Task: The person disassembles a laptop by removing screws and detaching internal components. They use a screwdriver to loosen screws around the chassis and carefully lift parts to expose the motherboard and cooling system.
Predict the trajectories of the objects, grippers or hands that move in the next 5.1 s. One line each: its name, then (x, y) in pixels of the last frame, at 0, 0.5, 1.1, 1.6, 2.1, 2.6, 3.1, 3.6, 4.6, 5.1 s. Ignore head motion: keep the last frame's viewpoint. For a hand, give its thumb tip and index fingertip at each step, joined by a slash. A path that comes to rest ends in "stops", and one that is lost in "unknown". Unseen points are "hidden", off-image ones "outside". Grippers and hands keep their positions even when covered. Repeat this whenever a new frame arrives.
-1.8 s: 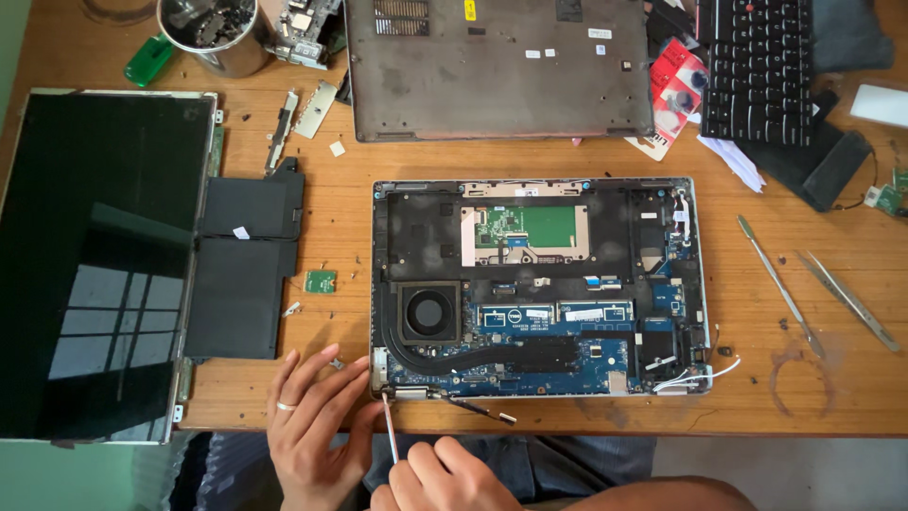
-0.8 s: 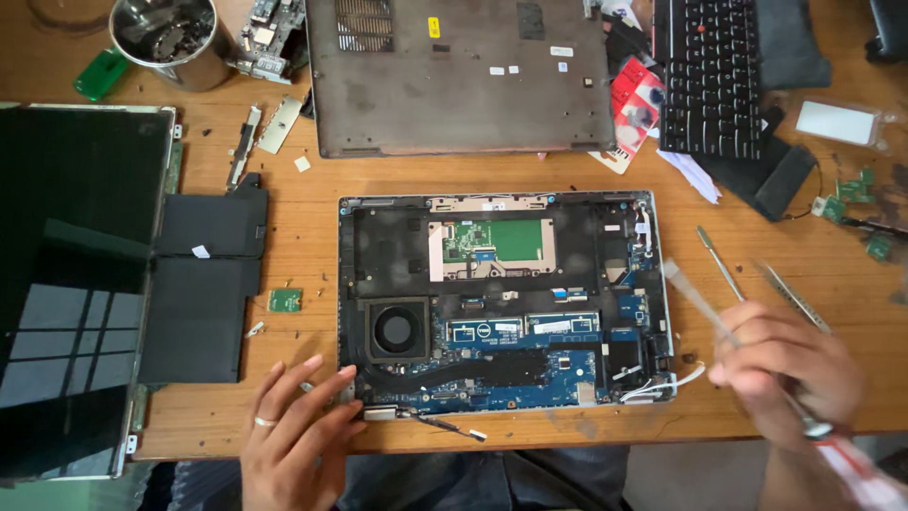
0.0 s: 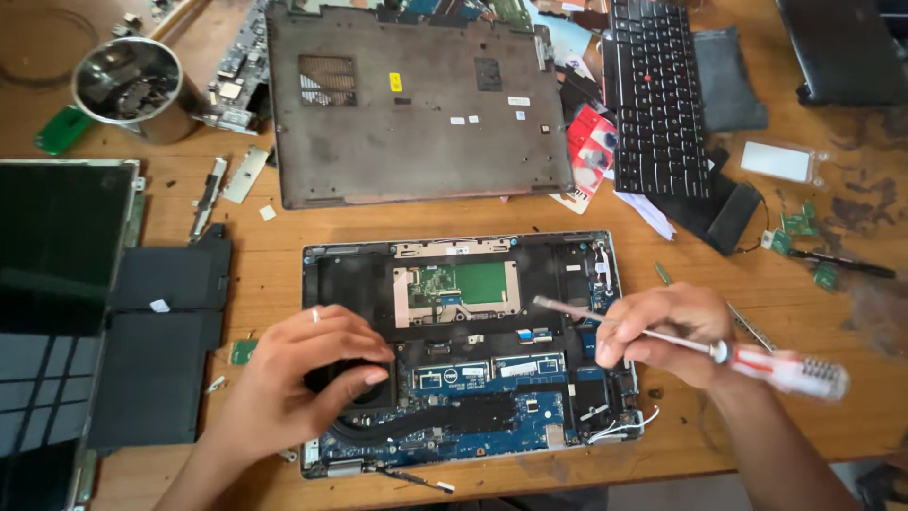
flag-pattern screwdriver: (709, 351) (700, 300) (739, 236) (660, 272) (640, 281) (631, 280) stops
metal pry tool: (664, 275) (664, 275) (664, 275) (664, 275) (664, 275) (664, 275) (664, 275) (664, 275) (664, 275) (627, 306)
left hand: (380, 378)/(380, 358) (373, 373)/(372, 360) (375, 371)/(372, 358) (374, 367)/(371, 354) (375, 368)/(375, 353) (389, 393)/(385, 382) (389, 390)/(386, 379) (370, 408)/(343, 409) (361, 380)/(327, 387) (351, 374)/(312, 387)
right hand: (634, 353)/(621, 341) (638, 327)/(607, 334) (698, 257)/(693, 300) (655, 285)/(697, 317) (641, 295)/(661, 302) (571, 369)/(583, 359) (579, 363)/(591, 355) (584, 362)/(596, 355) (688, 301)/(705, 302) (672, 316)/(687, 308)

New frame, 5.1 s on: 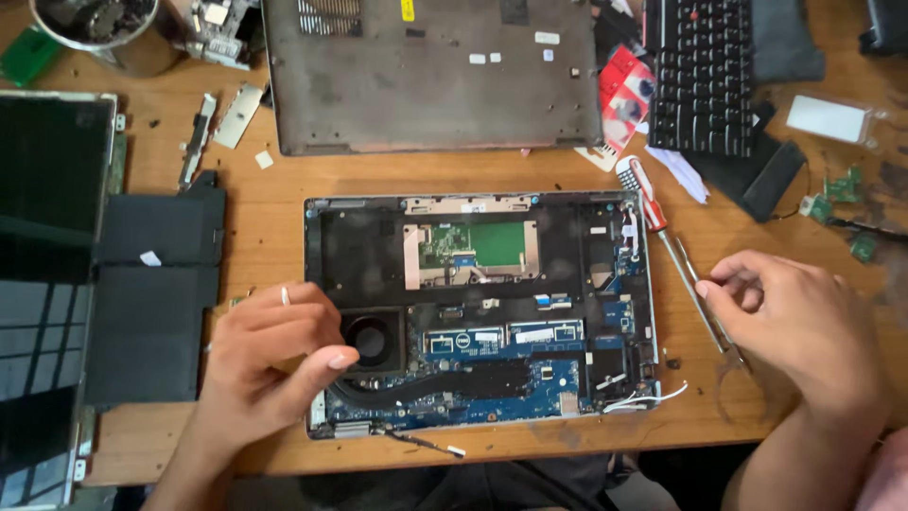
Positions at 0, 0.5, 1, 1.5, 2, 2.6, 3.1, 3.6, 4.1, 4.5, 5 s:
metal pry tool: (705, 295) (719, 314) (689, 313) (465, 390) (343, 411) (337, 420) (333, 407) (332, 402) (370, 305) (732, 254) (718, 279)
left hand: (355, 347)/(313, 359) (330, 344)/(303, 362) (310, 352)/(301, 339) (309, 361)/(305, 332) (301, 339)/(293, 296) (337, 238)/(308, 196) (338, 226)/(323, 212) (334, 228)/(324, 221) (331, 226)/(321, 206) (333, 229)/(323, 211) (327, 225)/(316, 206)
right hand: (706, 289)/(721, 281) (730, 262)/(739, 248) (729, 268)/(715, 251) (480, 401)/(450, 386) (323, 455)/(326, 437) (328, 464)/(311, 443) (331, 462)/(313, 438) (319, 455)/(324, 437) (468, 343)/(432, 306) (710, 247)/(719, 229) (651, 347)/(657, 331)

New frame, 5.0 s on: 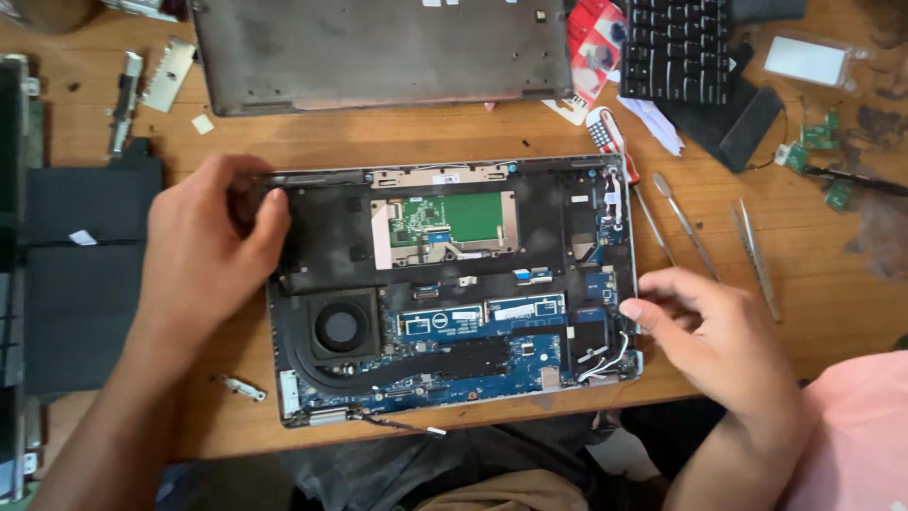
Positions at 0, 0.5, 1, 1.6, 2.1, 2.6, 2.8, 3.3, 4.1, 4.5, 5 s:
left hand: (278, 194)/(264, 172) (276, 179)/(263, 168) (289, 188)/(271, 187) (353, 248)/(327, 215) (283, 335)/(274, 304) (263, 307)/(272, 303) (171, 298)/(259, 308) (148, 306)/(273, 309) (162, 306)/(270, 312) (157, 311)/(251, 307) (362, 267)/(302, 284)
right hand: (632, 306)/(638, 289) (630, 308)/(637, 303) (622, 305)/(631, 298) (556, 320)/(559, 296) (597, 302)/(601, 298) (581, 319)/(589, 309) (576, 322)/(589, 312) (520, 307)/(573, 296) (531, 302)/(582, 298) (568, 271)/(600, 273) (600, 256)/(621, 259)

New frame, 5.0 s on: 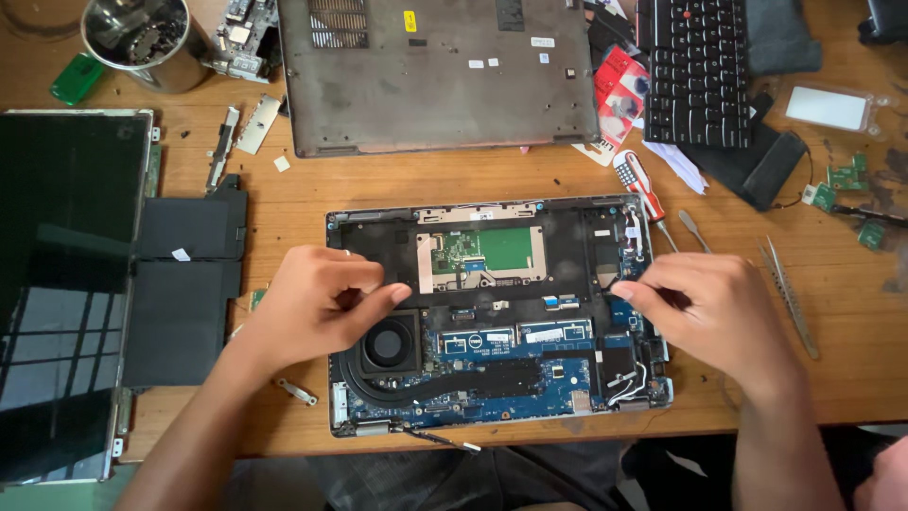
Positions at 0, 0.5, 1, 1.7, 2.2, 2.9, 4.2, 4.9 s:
laptop with exposed motherboard: (495, 312) (495, 312) (495, 312) (501, 298) (498, 298) (493, 308) (456, 284) (470, 298)
left hand: (397, 292)/(344, 306) (408, 223)/(373, 272) (471, 340)/(423, 355) (343, 416)/(348, 387) (347, 441)/(351, 412) (347, 439)/(346, 412) (345, 415)/(318, 366) (343, 409)/(335, 386)
right hand: (620, 287)/(641, 290) (563, 255)/(584, 277) (505, 333)/(553, 329) (655, 328)/(670, 336) (660, 326)/(672, 336) (505, 239)/(511, 204) (460, 216)/(492, 192) (479, 252)/(516, 225)

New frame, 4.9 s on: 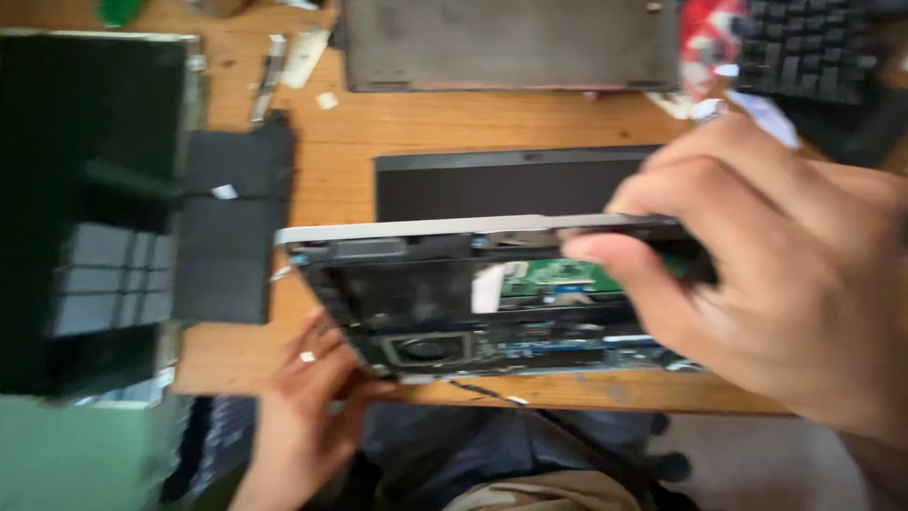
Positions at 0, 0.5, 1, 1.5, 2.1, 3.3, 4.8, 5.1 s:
laptop with exposed motherboard: (567, 312) (562, 316) (559, 323) (573, 325) (570, 324) (564, 300) (572, 294) (571, 296)
left hand: (377, 380)/(371, 357) (368, 375)/(373, 348) (369, 375)/(369, 343) (377, 378)/(370, 372) (338, 373)/(363, 355) (359, 349)/(362, 310) (366, 360)/(364, 309) (368, 363)/(364, 298)
right hand: (571, 240)/(634, 212) (720, 268)/(819, 182) (773, 332)/(765, 293) (770, 336)/(760, 294) (763, 350)/(757, 298) (744, 318)/(727, 293) (749, 311)/(722, 294) (751, 315)/(724, 295)

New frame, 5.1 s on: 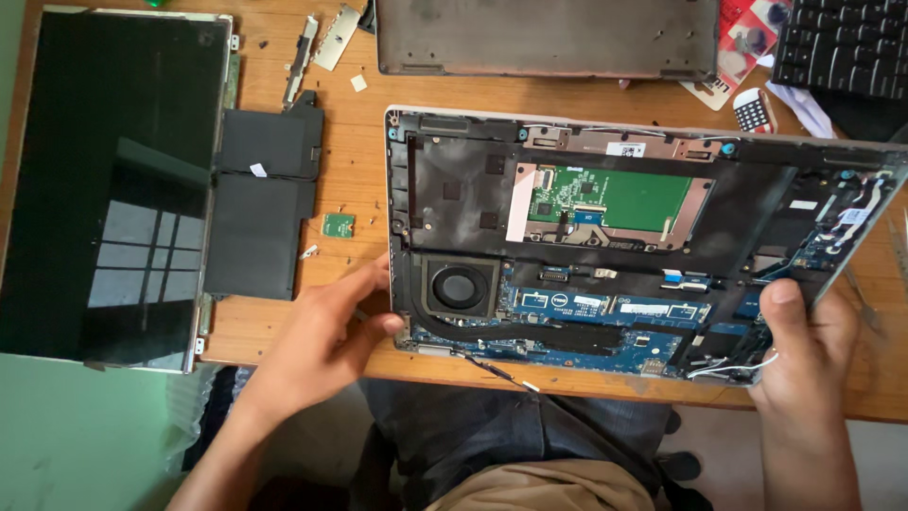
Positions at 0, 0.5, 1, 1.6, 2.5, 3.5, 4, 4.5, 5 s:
laptop with exposed motherboard: (600, 267) (600, 267) (601, 270) (574, 269) (564, 274) (557, 276) (562, 276) (562, 278) (548, 288)
left hand: (399, 322)/(398, 260) (398, 323)/(395, 272) (403, 329)/(401, 286) (389, 335)/(395, 301) (401, 333)/(385, 308) (406, 325)/(383, 317) (415, 323)/(385, 316) (412, 328)/(383, 326) (400, 340)/(376, 334)
right hand: (783, 291)/(755, 275) (786, 287)/(760, 273) (817, 298)/(798, 272) (796, 304)/(787, 290) (764, 287)/(796, 293) (766, 329)/(791, 318) (764, 392)/(792, 357) (769, 388)/(797, 358) (759, 393)/(792, 330)

